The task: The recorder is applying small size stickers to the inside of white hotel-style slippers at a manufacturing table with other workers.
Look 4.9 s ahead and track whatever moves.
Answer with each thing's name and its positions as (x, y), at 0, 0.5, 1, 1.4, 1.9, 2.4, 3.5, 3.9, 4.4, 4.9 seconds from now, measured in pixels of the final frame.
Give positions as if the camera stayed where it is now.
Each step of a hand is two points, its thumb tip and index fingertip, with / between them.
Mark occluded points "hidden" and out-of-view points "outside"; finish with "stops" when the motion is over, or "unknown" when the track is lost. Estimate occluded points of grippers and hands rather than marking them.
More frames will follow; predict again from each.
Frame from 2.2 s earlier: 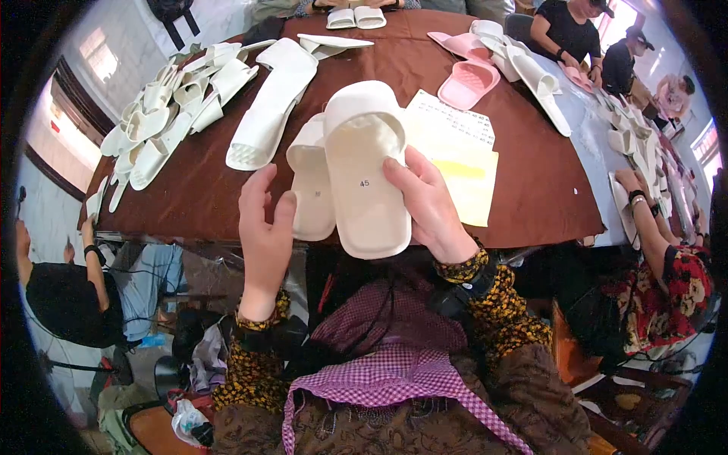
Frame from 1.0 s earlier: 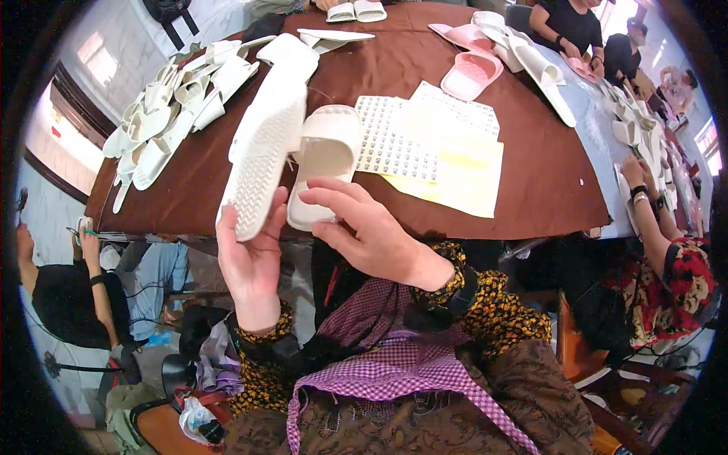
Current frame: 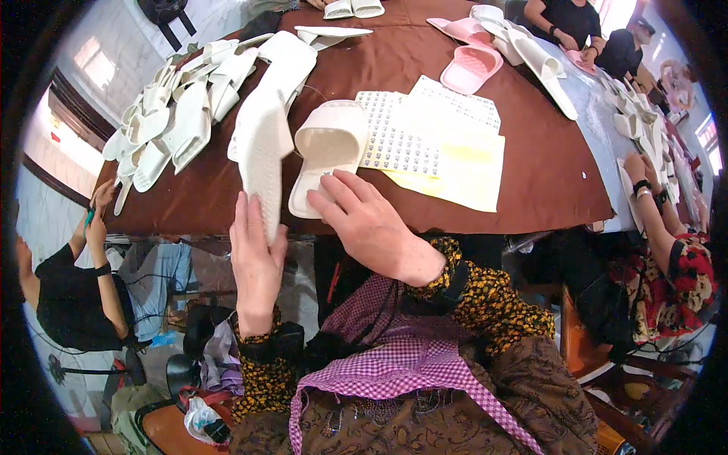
white slipper: (263, 159) (282, 161) (297, 182) (310, 168) (309, 152) (310, 154) (311, 158) stops
white slipper: (326, 157) (347, 156) (361, 162) (366, 159) (370, 149) (369, 150) (375, 156) stops
left hand: (281, 228)/(253, 197) (264, 203)/(280, 188) (291, 215)/(267, 187) (316, 188)/(297, 163) (342, 190)/(342, 173) (347, 191)/(344, 174) (369, 220)/(359, 189) stops
right hand: (339, 216)/(317, 192) (380, 206)/(354, 179) (396, 236)/(380, 209) (385, 175)/(373, 161) (376, 176)/(373, 165) (379, 174)/(375, 167) (384, 166)/(379, 168) (390, 177)/(384, 172) (389, 179)/(386, 172) (388, 186)/(385, 182)

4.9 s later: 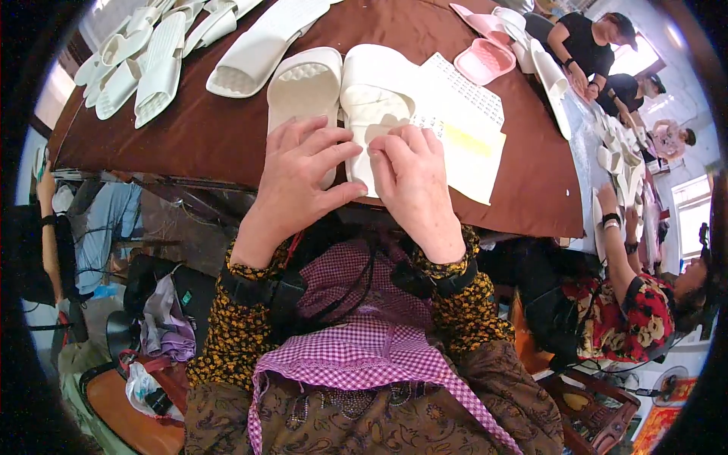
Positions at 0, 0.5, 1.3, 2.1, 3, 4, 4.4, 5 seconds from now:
right hand: (383, 153)/(381, 148) (389, 182)/(376, 153) (401, 178)/(389, 147) (388, 182)/(383, 154) (407, 187)/(394, 164) (404, 194)/(393, 169) (398, 177)/(386, 151) (384, 171)/(379, 147)

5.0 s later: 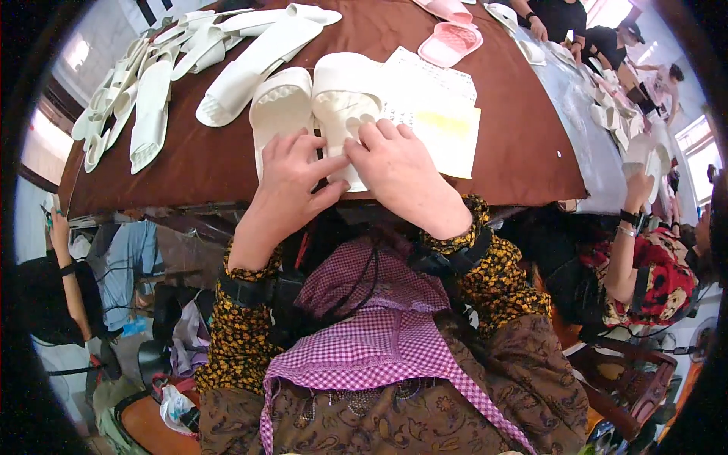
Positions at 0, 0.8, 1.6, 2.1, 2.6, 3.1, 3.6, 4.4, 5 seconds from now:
white slipper: (282, 123) (277, 123) (283, 130) (291, 123) (290, 127) (509, 64) (548, 84) stops
white slipper: (347, 119) (347, 119) (349, 119) (355, 113) (364, 110) (548, 86) (555, 119) stops
white slipper: (257, 65) (257, 65) (257, 65) (257, 65) (257, 65) (257, 65) (257, 65) (264, 62) (362, 66)
white slipper: hidden hidden hidden hidden hidden (220, 99) (220, 99) (223, 88) (275, 90)
left hand: (337, 185)/(340, 162) (335, 184)/(336, 162) (264, 182)/(278, 185) (281, 185)/(283, 179) (275, 194)/(272, 173) (482, 100)/(480, 88) (387, 85)/(386, 69) (218, 98)/(223, 95) (237, 116)/(247, 110)
right hand: (365, 167)/(355, 146) (372, 172)/(354, 150) (374, 201)/(368, 162) (350, 175)/(335, 160) (362, 177)/(347, 166) (547, 138)/(540, 124) (547, 145)/(538, 134) (518, 160)/(505, 156) (483, 125)/(497, 74)

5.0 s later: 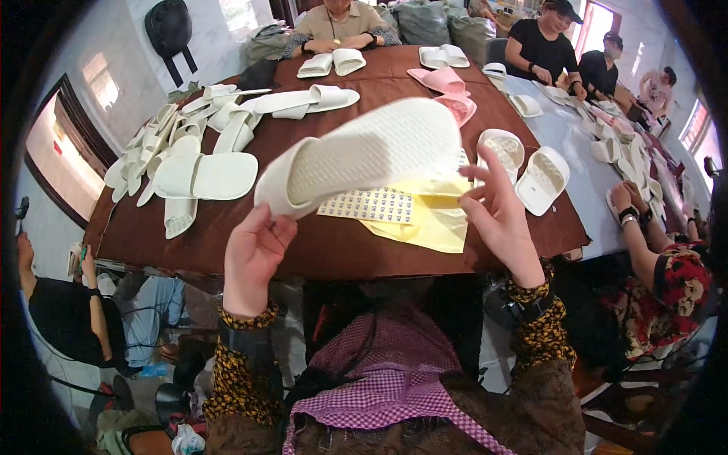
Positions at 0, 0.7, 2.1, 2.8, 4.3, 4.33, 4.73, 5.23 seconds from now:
white slipper: (364, 154) (432, 203) (284, 203) (285, 218) stops
white slipper: (290, 180) (328, 193) (370, 202) (370, 202) (348, 194) (342, 196) (344, 196) (339, 192)
pink slipper: (460, 108) (460, 108) (460, 108) (460, 108) (441, 114) (433, 122) (447, 134) (443, 129)
yellow sheet of size 40 stickers: (438, 185) (438, 185) (438, 185) (438, 185) (438, 185) (438, 185) (438, 185) (427, 162)
left hand: (259, 202)/(268, 196) (284, 203)/(293, 198) (265, 251)/(272, 234) (284, 250)/(264, 225) (347, 259)/(354, 232) (346, 260)/(353, 233) (346, 258)/(354, 226) (414, 223)/(420, 205)
right hand: (468, 200)/(477, 149) (534, 198)/(537, 176) (434, 140)/(417, 135) (425, 219)/(424, 207) (456, 108)/(452, 97) (454, 110)/(449, 99) (466, 117)/(461, 108) (447, 114)/(457, 107)

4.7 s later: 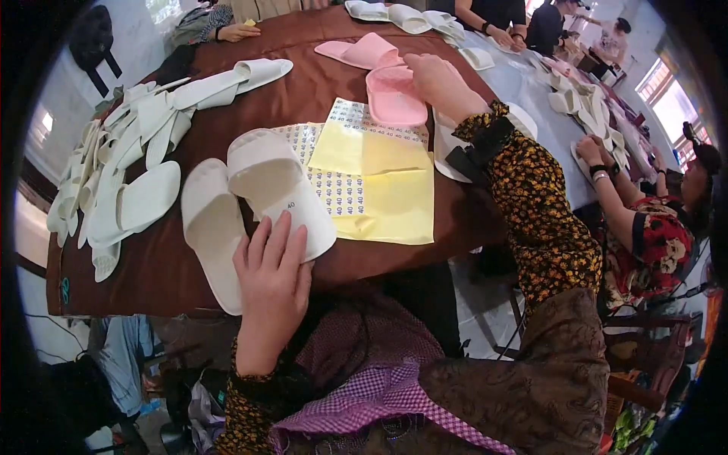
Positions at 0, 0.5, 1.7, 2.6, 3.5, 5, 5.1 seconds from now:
pink slipper: (395, 97) (390, 91) (375, 120) (356, 147) (401, 142) stops
yellow sheet of size 40 stickers: (371, 139) (374, 135) (379, 203) (382, 205) (365, 204) (358, 208) (357, 209)
left hand: (298, 264)/(299, 228) (370, 210)/(374, 187) (381, 275)/(387, 243) (339, 254)/(345, 236) (343, 254)/(344, 239) (355, 257)/(351, 224) (355, 257)/(350, 224)
right hand: (415, 75)/(409, 66) (393, 73)/(405, 65) (390, 94)/(395, 87) (403, 203)/(397, 194) (424, 139)/(424, 132) (356, 191)/(346, 187) (355, 191)/(345, 187)

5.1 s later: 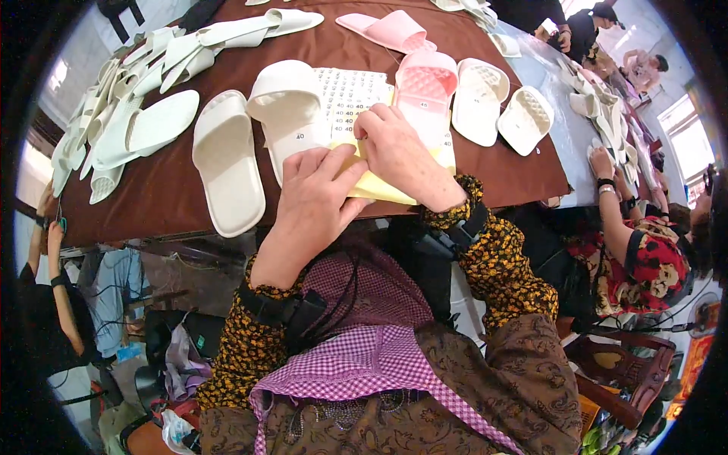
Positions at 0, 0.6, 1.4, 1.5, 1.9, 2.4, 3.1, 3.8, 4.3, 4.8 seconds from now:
yellow sheet of size 40 stickers: (370, 154) (369, 154) (365, 153) (364, 153) (364, 154) (364, 154) (368, 152) (356, 114) stops
left hand: (360, 200)/(361, 165) (360, 200)/(361, 166) (358, 201)/(360, 166) (358, 200)/(359, 165) (356, 201)/(358, 166) (356, 200)/(359, 165) (357, 200)/(360, 164) (230, 205)/(223, 194) (229, 204)/(222, 191) (232, 206)/(238, 176)

